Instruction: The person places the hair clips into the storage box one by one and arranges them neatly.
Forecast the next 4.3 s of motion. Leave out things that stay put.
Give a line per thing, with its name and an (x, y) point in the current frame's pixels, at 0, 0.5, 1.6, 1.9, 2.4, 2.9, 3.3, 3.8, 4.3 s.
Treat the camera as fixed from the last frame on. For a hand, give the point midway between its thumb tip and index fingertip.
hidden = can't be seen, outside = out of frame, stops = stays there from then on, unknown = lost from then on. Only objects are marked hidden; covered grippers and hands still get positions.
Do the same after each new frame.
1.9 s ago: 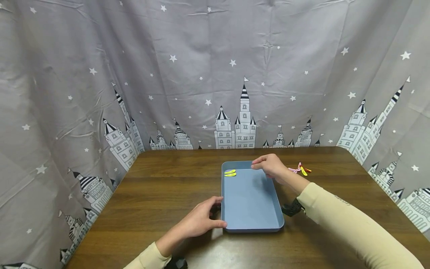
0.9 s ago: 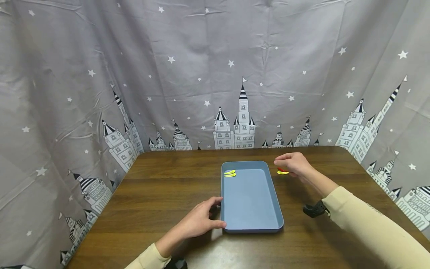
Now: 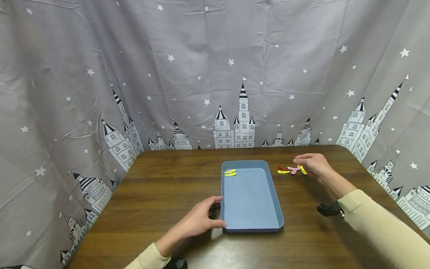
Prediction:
right hand: (286, 160) (295, 162) (302, 168) (301, 170) (301, 166) (297, 167) (300, 169) stops

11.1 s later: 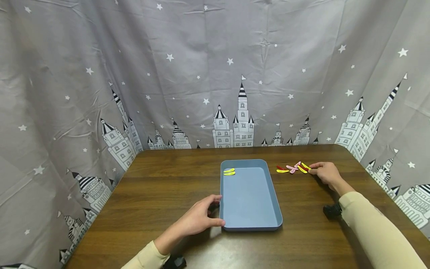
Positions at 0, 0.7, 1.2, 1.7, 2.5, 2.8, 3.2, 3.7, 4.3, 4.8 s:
yellow hair clip: (306, 166) (306, 167) (306, 167) (310, 167) (306, 163) (301, 161) (296, 161) (291, 160) (282, 160) (273, 159)
right hand: (300, 170) (301, 170) (302, 170) (306, 170) (302, 165) (297, 164) (292, 163) (287, 163) (279, 161) (269, 161)

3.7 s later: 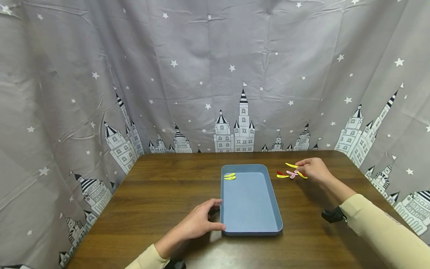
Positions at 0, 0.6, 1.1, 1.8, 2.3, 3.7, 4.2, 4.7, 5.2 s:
yellow hair clip: (292, 165) (282, 164) (273, 164) (258, 166) (247, 168) (232, 180) stops
right hand: (288, 167) (279, 166) (270, 165) (254, 167) (244, 169) (229, 180) stops

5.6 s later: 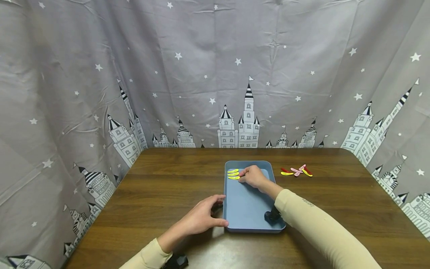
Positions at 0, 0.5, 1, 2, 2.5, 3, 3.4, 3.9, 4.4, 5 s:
right hand: (231, 179) (230, 179) (231, 178) (239, 172) (245, 169) (258, 167) (267, 166) (279, 165) (290, 164) (300, 167)

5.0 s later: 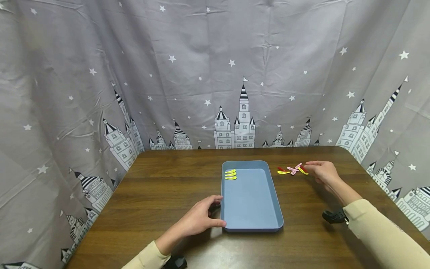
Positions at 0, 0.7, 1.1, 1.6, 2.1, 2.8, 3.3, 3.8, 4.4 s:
right hand: (295, 166) (298, 169) (297, 171) stops

